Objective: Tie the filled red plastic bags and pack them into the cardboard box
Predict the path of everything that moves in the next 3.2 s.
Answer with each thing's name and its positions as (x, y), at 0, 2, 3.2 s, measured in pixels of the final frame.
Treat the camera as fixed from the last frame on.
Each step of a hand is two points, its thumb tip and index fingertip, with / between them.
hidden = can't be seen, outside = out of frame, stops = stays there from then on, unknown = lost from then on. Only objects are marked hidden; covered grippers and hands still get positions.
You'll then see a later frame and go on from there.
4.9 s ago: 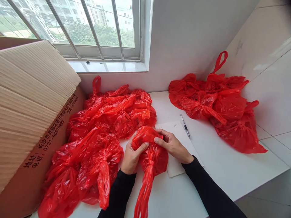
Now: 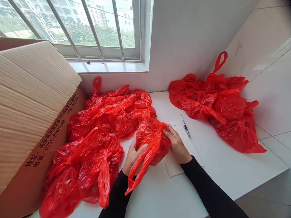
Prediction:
knotted red plastic bag: (152, 140) (147, 140) (134, 160)
right hand: (163, 129)/(160, 128) (158, 135)/(152, 131) (148, 154)/(146, 159)

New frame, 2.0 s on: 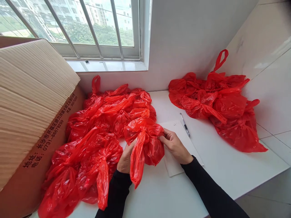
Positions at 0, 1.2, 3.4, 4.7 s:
knotted red plastic bag: (145, 140) (133, 159) (118, 157) (118, 157)
knotted red plastic bag: (200, 105) (200, 105) (208, 100) (148, 161)
right hand: (157, 135)/(151, 130) (147, 154)/(146, 159) (209, 89)/(210, 88) (156, 132)/(150, 132)

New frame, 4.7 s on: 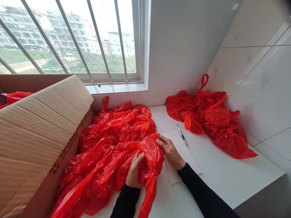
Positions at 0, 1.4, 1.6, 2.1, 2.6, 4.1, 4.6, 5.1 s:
knotted red plastic bag: (151, 156) (148, 150) (149, 152) (157, 152) (154, 146) (153, 149) (154, 150) (155, 150)
left hand: (147, 152)/(149, 148) (144, 151)/(144, 142) (147, 154)/(145, 144) (149, 154)/(148, 147) (140, 156)/(141, 153) (152, 154)/(147, 145) stops
right hand: (157, 140)/(152, 140) (157, 143)/(152, 142) (156, 143)/(151, 140) (158, 143)/(153, 141) (157, 148)/(154, 148) (158, 145)/(158, 143) (154, 151)/(154, 143) (156, 148)/(153, 142)

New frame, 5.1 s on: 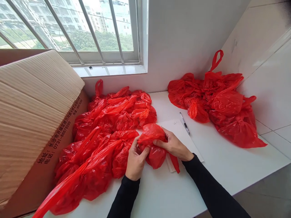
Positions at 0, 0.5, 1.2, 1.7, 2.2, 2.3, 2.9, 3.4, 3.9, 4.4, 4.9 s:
knotted red plastic bag: (152, 145) (145, 141) (150, 139) (143, 135) (145, 135) (143, 135) (144, 135) (144, 137) (144, 142) (143, 142) (142, 143)
left hand: (151, 144)/(146, 137) (140, 141)/(136, 132) (147, 144)/(144, 138) (149, 146)/(140, 134) (146, 145)/(139, 137) (146, 145)/(140, 138) (146, 144)/(140, 138) (138, 144)/(135, 132) (137, 143)/(130, 132) (145, 145)/(138, 134) (135, 142)/(138, 142)
right hand: (154, 139)/(151, 131) (166, 126)/(157, 123) (155, 140)/(151, 134) (153, 145)/(151, 131) (155, 137)/(158, 145) (155, 137)/(156, 140) (157, 136)/(153, 133) (156, 142)/(153, 132) (154, 144)/(154, 138) (155, 142)/(155, 139) (154, 150)/(149, 137)

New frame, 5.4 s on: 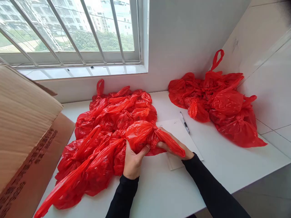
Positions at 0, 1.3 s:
knotted red plastic bag: (143, 137) (144, 145)
left hand: (149, 144)/(138, 131) (144, 157)/(139, 141)
right hand: (155, 145)/(152, 133) (149, 154)/(147, 138)

